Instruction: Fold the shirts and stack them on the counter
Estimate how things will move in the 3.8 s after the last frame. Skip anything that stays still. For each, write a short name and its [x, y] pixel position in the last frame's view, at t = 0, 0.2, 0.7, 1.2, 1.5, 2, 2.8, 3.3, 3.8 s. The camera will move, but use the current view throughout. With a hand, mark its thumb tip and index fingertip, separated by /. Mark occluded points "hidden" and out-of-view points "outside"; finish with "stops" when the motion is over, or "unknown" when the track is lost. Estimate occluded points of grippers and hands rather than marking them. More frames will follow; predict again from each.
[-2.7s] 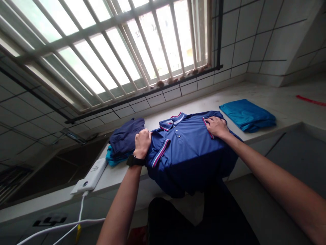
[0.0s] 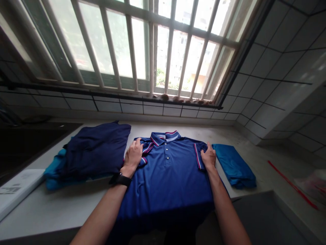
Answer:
blue polo shirt with striped collar: [168, 182] [169, 182] [169, 182] [169, 182] [169, 183] [170, 183] [170, 185] [167, 193] [171, 187]
left hand: [142, 144]/[140, 140] [144, 147]/[136, 137] [142, 150]/[144, 144] [146, 147]/[146, 148] [143, 151]/[148, 145] [148, 150]/[149, 138] [151, 151]/[153, 143] [146, 177]/[152, 167] [145, 172]/[151, 170]
right hand: [204, 150]/[207, 142] [204, 152]/[207, 141] [203, 151]/[200, 149] [203, 152]/[200, 144] [199, 150]/[197, 146] [194, 154]/[192, 143] [191, 152]/[187, 150] [195, 172]/[191, 162] [197, 170]/[188, 164]

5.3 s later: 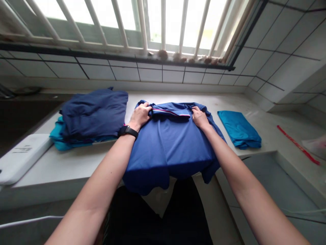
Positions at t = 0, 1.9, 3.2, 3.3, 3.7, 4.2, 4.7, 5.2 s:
blue polo shirt with striped collar: [171, 144] [167, 145] [175, 145] [174, 145] [172, 140] [170, 130] [170, 130] [173, 135]
left hand: [151, 114]/[154, 112] [149, 103]/[149, 101] [141, 157]/[147, 155] [140, 154]/[147, 154] [142, 138]/[148, 138] [142, 124]/[148, 123] [133, 122]/[141, 121] [134, 147]/[140, 140]

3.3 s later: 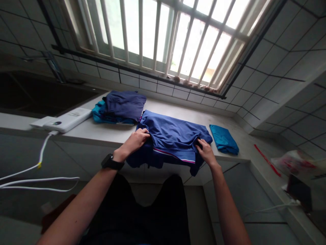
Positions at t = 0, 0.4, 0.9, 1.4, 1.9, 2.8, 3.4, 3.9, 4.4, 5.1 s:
blue polo shirt with striped collar: [172, 140] [171, 136] [170, 131] [171, 129] [173, 131] [173, 131] [171, 132] [171, 138] [172, 136] [169, 139]
left hand: [147, 139]/[151, 141] [149, 129]/[154, 131] [151, 121]/[155, 122] [147, 116]/[152, 117] [144, 133]/[149, 129] [144, 140]/[154, 136] [141, 141]/[147, 143] [148, 132]/[146, 131] [156, 142]/[156, 146] [155, 144]/[147, 142]
right hand: [196, 145]/[194, 139] [198, 138]/[192, 133] [196, 129]/[191, 125] [203, 126]/[197, 123] [206, 144]/[201, 137] [193, 154]/[187, 148] [200, 149]/[195, 150] [207, 141]/[209, 141] [196, 115]/[195, 109] [187, 135]/[184, 132]

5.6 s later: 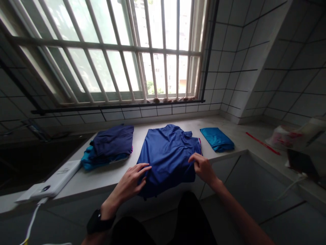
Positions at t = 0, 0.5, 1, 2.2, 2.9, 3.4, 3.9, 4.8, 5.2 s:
blue polo shirt with striped collar: [168, 158] [169, 159] [171, 168] [165, 150] [163, 157] [160, 159] [163, 147] [156, 152] [103, 126]
left hand: [145, 179]/[152, 169] [139, 181]/[154, 172] [136, 186]/[145, 179] [152, 146]/[151, 142] [150, 184]/[153, 163] [135, 175]/[143, 168] [150, 133]/[152, 123] [145, 161]/[145, 153] [108, 138]/[96, 136]
right hand: [193, 163]/[186, 164] [185, 172]/[185, 171] [203, 169]/[204, 160] [179, 151]/[178, 145] [180, 174]/[164, 167] [171, 175]/[162, 174] [185, 132]/[183, 123] [168, 142]/[161, 133] [114, 117]/[111, 110]

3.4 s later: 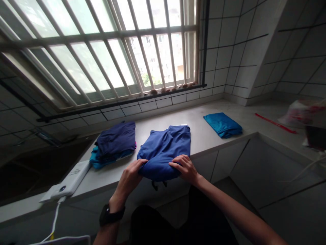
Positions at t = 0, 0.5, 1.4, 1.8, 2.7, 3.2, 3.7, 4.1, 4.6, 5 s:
blue polo shirt with striped collar: [164, 151] [165, 139] [158, 145] [100, 125] [115, 134] [115, 136] stops
teal T-shirt with white print: [223, 125] [223, 125] [223, 125] [223, 125] [223, 125] [223, 125] [211, 131] [184, 121] [168, 142] [170, 142]
left hand: [140, 169]/[148, 162] [150, 126]/[151, 116] [149, 154]/[148, 146] [109, 136]/[97, 136] [120, 140]/[119, 138] [122, 141]/[118, 138] [123, 141]/[118, 139] [122, 141]/[118, 139] [122, 142]/[119, 139] [129, 143]/[123, 136]
right hand: [176, 165]/[167, 165] [186, 121]/[183, 111] [170, 134]/[161, 125] [110, 114]/[105, 107] [119, 144]/[120, 137] [186, 135]/[185, 130] [202, 119]/[201, 122] [179, 92]/[182, 101] [168, 135]/[171, 142] [178, 146]/[176, 140]

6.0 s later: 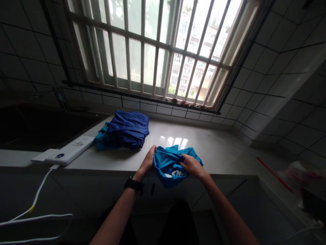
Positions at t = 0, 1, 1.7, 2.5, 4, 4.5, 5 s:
teal T-shirt with white print: [174, 165] [177, 161] [176, 162] [176, 167] [176, 175] [165, 168] [165, 171]
left hand: [160, 154]/[156, 153] [168, 162]/[166, 163] [155, 150]/[152, 147] [154, 153]/[153, 156] [167, 153]/[166, 155] [142, 135]/[138, 141] [170, 135]/[170, 136]
right hand: [180, 163]/[179, 158] [192, 111]/[196, 115] [182, 151]/[183, 143] [179, 154]/[179, 144] [184, 151]/[182, 155] [195, 135]/[194, 142] [177, 152]/[176, 144]

